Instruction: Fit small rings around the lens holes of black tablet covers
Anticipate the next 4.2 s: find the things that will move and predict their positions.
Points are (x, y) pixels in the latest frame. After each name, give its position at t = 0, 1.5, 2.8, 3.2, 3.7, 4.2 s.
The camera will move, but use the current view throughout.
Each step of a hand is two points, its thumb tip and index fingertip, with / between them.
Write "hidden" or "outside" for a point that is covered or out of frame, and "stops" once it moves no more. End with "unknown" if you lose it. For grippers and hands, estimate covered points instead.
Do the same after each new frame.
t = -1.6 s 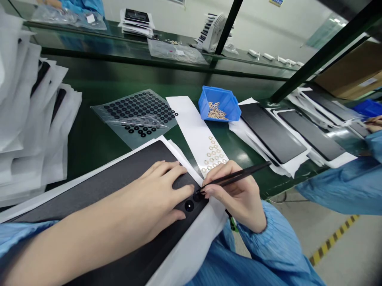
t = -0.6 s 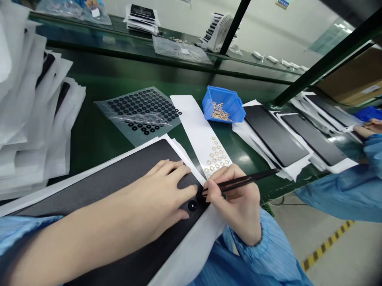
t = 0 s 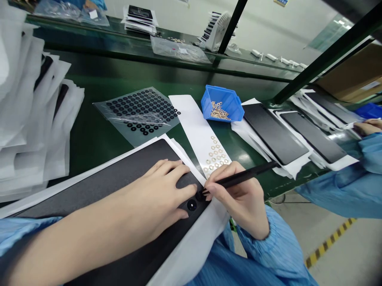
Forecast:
black tweezers: (240, 177) (241, 182) (230, 90) (219, 101) (189, 146) (189, 153)
black tablet cover with white sheet: (115, 218) (115, 218) (115, 218) (115, 218) (119, 231) (112, 252)
left hand: (183, 206)/(192, 195) (181, 204)/(193, 196) (182, 208)/(195, 197) (165, 172)/(170, 152) (152, 150)/(143, 154) (155, 154)/(144, 157)
right hand: (205, 181)/(215, 186) (203, 187)/(213, 189) (217, 94)/(221, 95) (208, 109)/(210, 118) (171, 155)/(184, 158) (166, 172)/(183, 159)

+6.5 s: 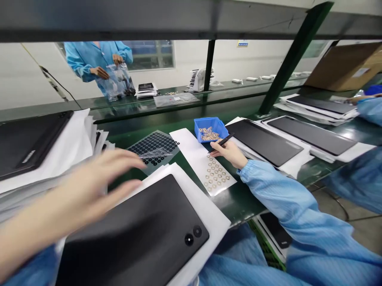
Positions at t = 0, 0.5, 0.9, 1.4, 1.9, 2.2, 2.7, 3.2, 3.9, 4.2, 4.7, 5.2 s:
black tweezers: (223, 142) (222, 145) (215, 200) (226, 213) (226, 215) (225, 213) (223, 212) (222, 209) (223, 212) (226, 181) (207, 124) (211, 119)
left hand: (145, 177)/(147, 166) (184, 215)/(189, 199) (184, 213)/(190, 209) (188, 221)/(190, 207) (187, 222)/(189, 208) (188, 222)/(190, 207) (187, 222)/(190, 207) (187, 222)/(190, 207) (188, 224)/(190, 209) (189, 223)/(191, 208) (189, 227)/(191, 207) (187, 227)/(191, 204)
right hand: (206, 140)/(213, 146) (209, 145)/(217, 148) (204, 192)/(211, 198) (202, 215)/(209, 220) (201, 216)/(207, 224) (201, 214)/(207, 222) (200, 215)/(203, 225) (199, 217)/(206, 226) (197, 224)/(203, 224) (208, 184)/(214, 190) (201, 130)/(205, 130) (201, 121)/(207, 124)

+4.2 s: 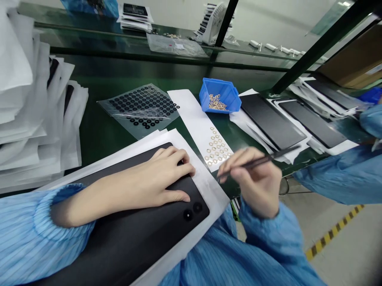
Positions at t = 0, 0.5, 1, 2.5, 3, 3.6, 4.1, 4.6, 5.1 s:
black tweezers: (257, 162) (219, 88) (229, 79) (215, 114) (193, 127) (236, 118) (228, 141) (247, 188) (241, 185)
black tablet cover with white sheet: (119, 218) (119, 218) (119, 218) (106, 191) hidden hidden hidden hidden hidden
right hand: (228, 163)/(231, 170) (208, 94)/(214, 95) (215, 80)/(222, 86) (196, 114)/(186, 124) (171, 130)/(181, 143) (218, 114)/(221, 122) (216, 133)/(218, 151) (217, 181)/(232, 188) (214, 177)/(227, 187)

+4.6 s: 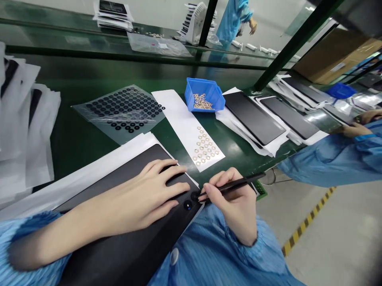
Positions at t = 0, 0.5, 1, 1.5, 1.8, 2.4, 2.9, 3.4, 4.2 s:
black tweezers: (232, 186) (226, 183) (225, 182) (224, 180) (223, 179) (225, 177) (239, 177) (223, 179) (221, 183)
right hand: (203, 182)/(218, 187) (200, 178)/(213, 187) (199, 177)/(207, 188) (197, 177)/(207, 188) (196, 177)/(207, 188) (207, 180)/(210, 181) (220, 186)/(211, 187) (211, 189)/(207, 183) (207, 187)/(207, 188)

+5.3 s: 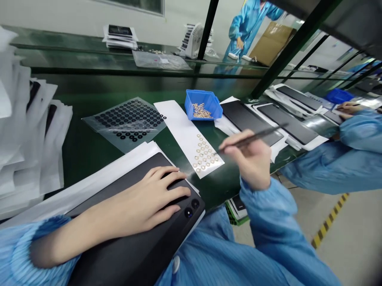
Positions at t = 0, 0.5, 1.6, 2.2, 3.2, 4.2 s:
black tweezers: (252, 138) (203, 102) (218, 92) (212, 96) (199, 97) (202, 94)
left hand: (175, 202)/(187, 200) (171, 205)/(189, 201) (168, 198)/(184, 193) (170, 196)/(185, 192) (170, 198)/(185, 194) (164, 185)/(178, 180)
right hand: (219, 142)/(223, 144) (195, 102)/(197, 102) (209, 89)/(209, 99) (205, 95)/(201, 103) (191, 99)/(192, 95) (195, 100)/(195, 101)

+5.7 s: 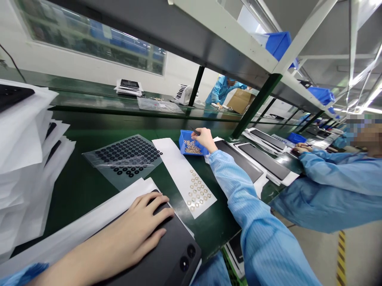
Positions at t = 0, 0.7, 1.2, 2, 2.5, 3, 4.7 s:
black tweezers: (196, 133) (198, 131) (198, 132) (197, 133) (185, 145) (167, 183) (189, 164)
black tablet cover with white sheet: (136, 252) (136, 252) (136, 252) (136, 252) (136, 252) (127, 265) hidden
left hand: (158, 226)/(174, 219) (158, 225)/(173, 219) (159, 226)/(174, 218) (159, 226)/(174, 218) (143, 200)/(149, 188) (136, 192)/(134, 189) unknown
right hand: (193, 138)/(191, 137) (191, 132)/(195, 138) (191, 134)/(196, 138) (191, 134)/(196, 139) (176, 151)/(181, 157) (153, 191)/(165, 198) (177, 164)/(174, 174)

